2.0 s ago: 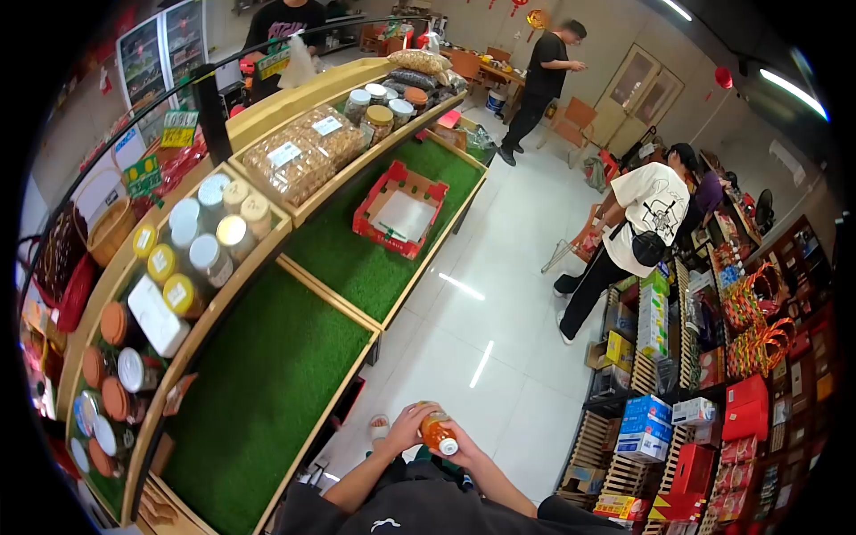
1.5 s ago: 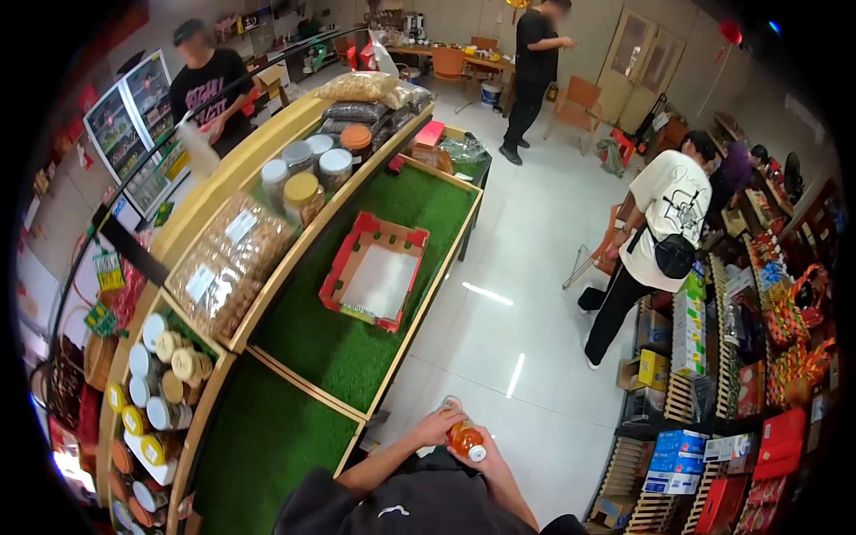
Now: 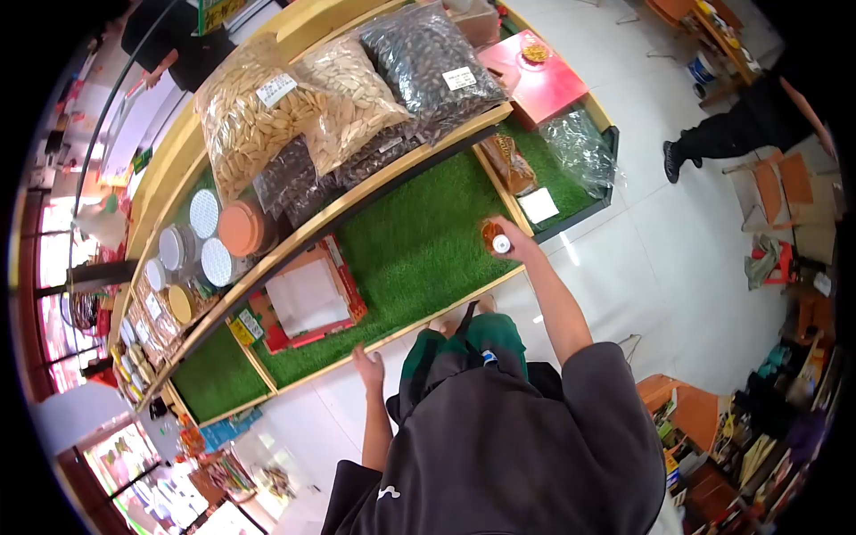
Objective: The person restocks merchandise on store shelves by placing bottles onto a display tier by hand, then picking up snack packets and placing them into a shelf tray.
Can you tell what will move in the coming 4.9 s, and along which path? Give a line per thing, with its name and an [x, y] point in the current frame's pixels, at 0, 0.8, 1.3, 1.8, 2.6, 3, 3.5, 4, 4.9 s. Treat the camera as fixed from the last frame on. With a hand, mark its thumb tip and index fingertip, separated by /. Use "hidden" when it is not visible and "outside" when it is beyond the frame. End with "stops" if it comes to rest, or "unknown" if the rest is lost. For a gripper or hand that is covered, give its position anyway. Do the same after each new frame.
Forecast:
amber tea bottle with white cap: [496, 238] [481, 200] stops
left hand: [376, 354]/[362, 342] [424, 353]/[421, 346] [418, 350]/[412, 344] [398, 361]/[386, 354] [412, 469]/[417, 465] [377, 464]/[383, 461] [304, 472]/[310, 472] [283, 476]/[289, 476] [199, 456]/[201, 453]
right hand: [493, 221]/[490, 225] [478, 178]/[479, 195] [480, 175]/[472, 192] [520, 248]/[527, 249] [350, 357]/[352, 347] [290, 391]/[295, 387] [220, 431]/[223, 428] [231, 435]/[235, 431] [188, 440]/[193, 443]

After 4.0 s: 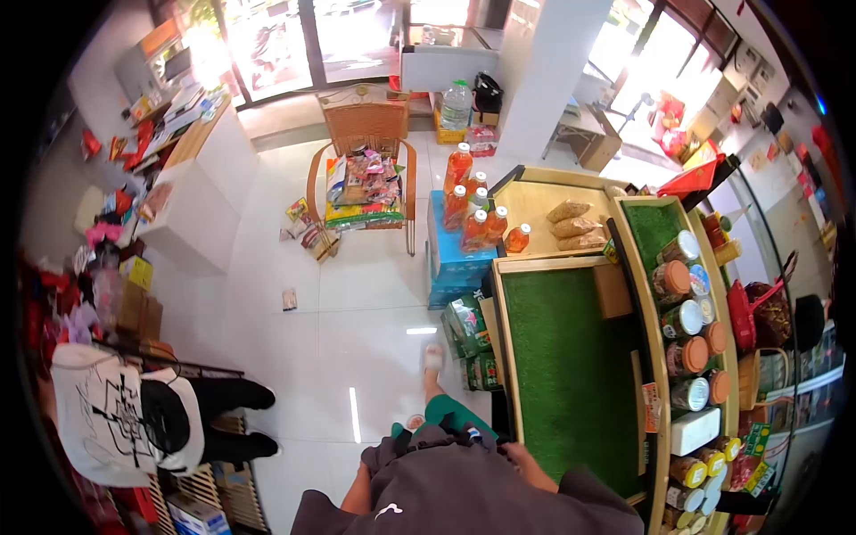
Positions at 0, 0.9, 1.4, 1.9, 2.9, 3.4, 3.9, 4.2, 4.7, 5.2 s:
amber tea bottle with white cap: [475, 231] [475, 234] [458, 250] [420, 358] outside outside outside outside outside outside
left hand: [384, 449]/[379, 450] [452, 228]/[452, 235] [463, 234]/[462, 249] [434, 363]/[427, 371] outside outside outside outside outside outside
right hand: [503, 445]/[504, 451] [492, 230]/[478, 230] [475, 244]/[467, 238] [438, 369]/[438, 357] outside outside outside outside outside outside

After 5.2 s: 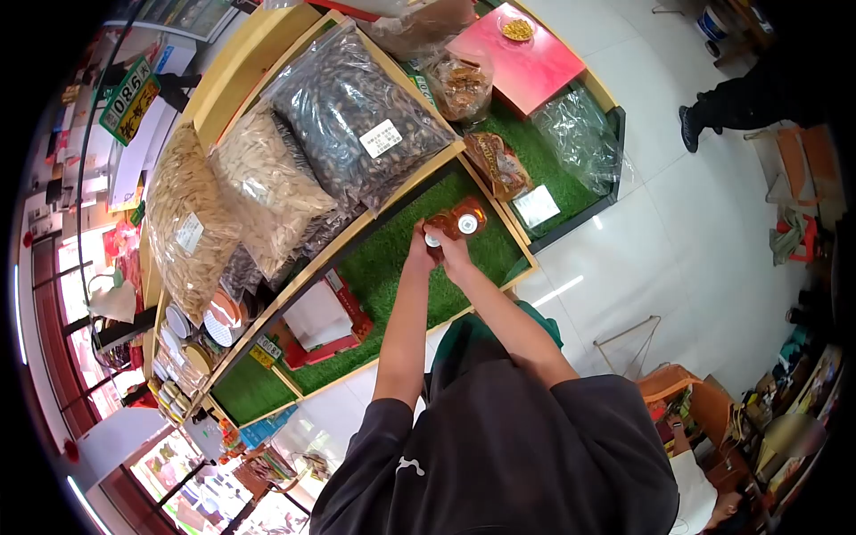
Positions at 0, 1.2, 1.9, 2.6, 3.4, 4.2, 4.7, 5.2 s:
left hand: [421, 218]/[444, 219] [412, 266]/[423, 261] [289, 533]/[282, 532] outside [213, 533]/outside [199, 482]/[197, 479] [249, 465]/[251, 462] [234, 447]/[239, 443]
right hand: [428, 229]/[438, 223] [466, 274]/[468, 266] [362, 384]/[362, 372] [272, 432]/[272, 427] [254, 436]/[255, 431] [229, 444]/[231, 440] [223, 434]/[226, 437] [227, 442]/[230, 442]

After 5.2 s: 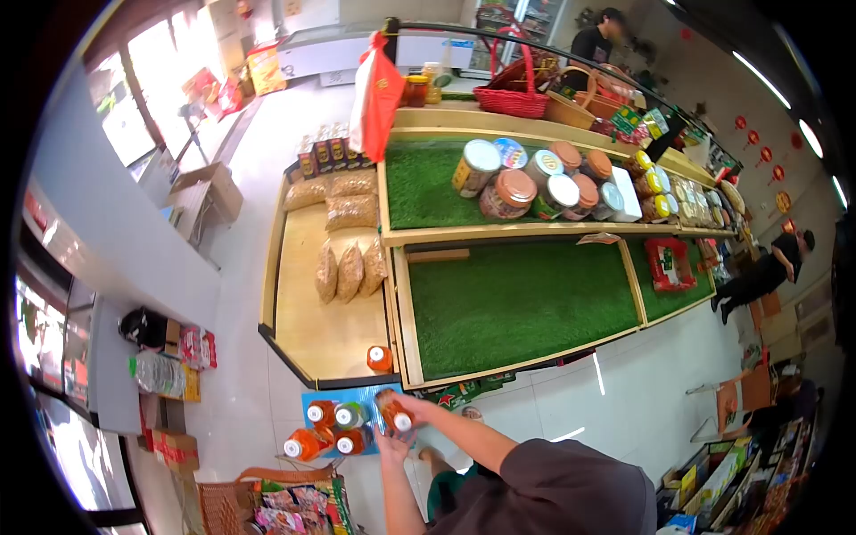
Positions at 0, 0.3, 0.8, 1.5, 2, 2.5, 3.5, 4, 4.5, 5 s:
amber tea bottle with white cap: [395, 413] [432, 429] [526, 422] [647, 374] [681, 336] [712, 320] [719, 276] [709, 262] stops
left hand: [377, 424]/[393, 420] [421, 422]/[434, 420] [519, 408]/[524, 409] [650, 362]/[649, 369] [680, 329]/[679, 334] [708, 314]/[709, 318] [712, 272]/[715, 277] [701, 260]/[703, 265] stops
right hand: [384, 399]/[379, 404] [417, 419]/[426, 409] [529, 409]/[523, 405] [656, 366]/[649, 366] [688, 328]/[681, 329] [715, 314]/[708, 316] [720, 270]/[715, 276] [711, 258]/[707, 265] stops

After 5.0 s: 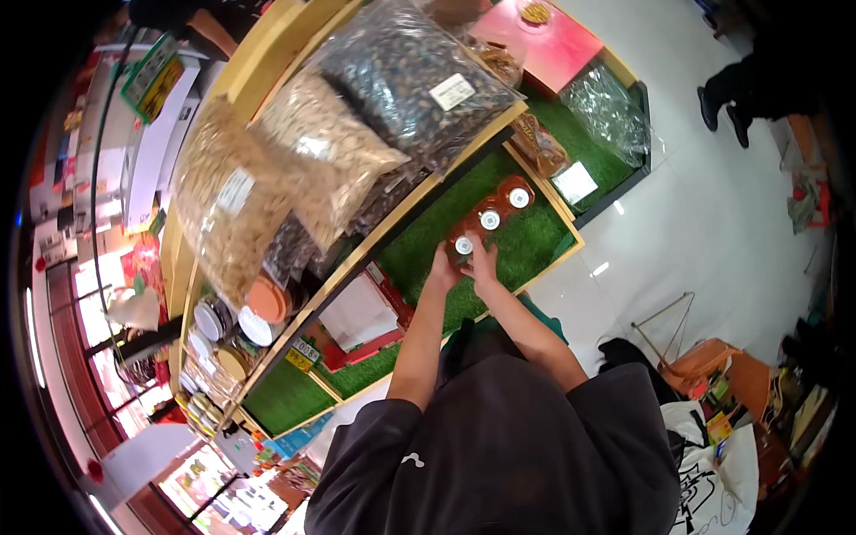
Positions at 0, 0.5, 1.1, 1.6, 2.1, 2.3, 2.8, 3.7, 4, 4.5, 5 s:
larger orange drink bottle with white cap: hidden hidden [259, 472] [259, 472] [259, 472] [259, 472] [259, 472] [259, 472] [264, 464] [268, 485] [285, 477]
left hand: [445, 239]/[465, 236] [425, 338]/[425, 328] [385, 462]/[389, 455] [385, 466]/[392, 462] [384, 467]/[389, 463] [378, 479]/[383, 475] [320, 486]/[323, 482] [267, 475]/[269, 470] [264, 471]/[267, 467] [258, 484]/[258, 481] [270, 478]/[272, 474]
right hand: [470, 235]/[490, 244] [447, 281]/[454, 273] [341, 400]/[344, 400] [328, 409]/[334, 406] [321, 415]/[326, 411] [306, 438]/[309, 437] [287, 456]/[293, 453] [256, 481]/[247, 477] [256, 480]/[250, 478] [257, 496]/[250, 490] [267, 485]/[270, 478]

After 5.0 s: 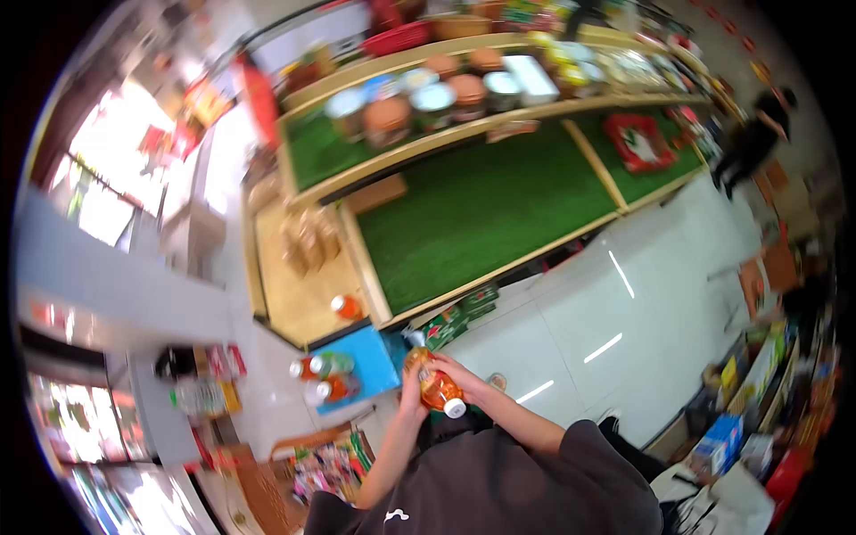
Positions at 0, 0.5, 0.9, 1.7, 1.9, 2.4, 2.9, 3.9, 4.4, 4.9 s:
larger orange drink bottle with white cap: [436, 385] [577, 361] [610, 336] [685, 233] [700, 224] [710, 185] [696, 152] [679, 140] stops
left hand: [421, 362]/[425, 356] [591, 338]/[595, 345] [617, 315]/[619, 325] [692, 220]/[693, 230] [706, 212]/[707, 221] [708, 178]/[711, 185] [689, 148]/[694, 151] [674, 133]/[677, 140] [672, 135]/[673, 147] [682, 138]/[680, 146]
right hand: [430, 363]/[428, 356] [608, 348]/[601, 346] [638, 315]/[629, 313] [696, 219]/[694, 219] [712, 213]/[707, 214] [721, 174]/[715, 174] [705, 142]/[700, 142] [688, 139]/[682, 140] [714, 161]/[707, 166] [697, 147]/[692, 151]

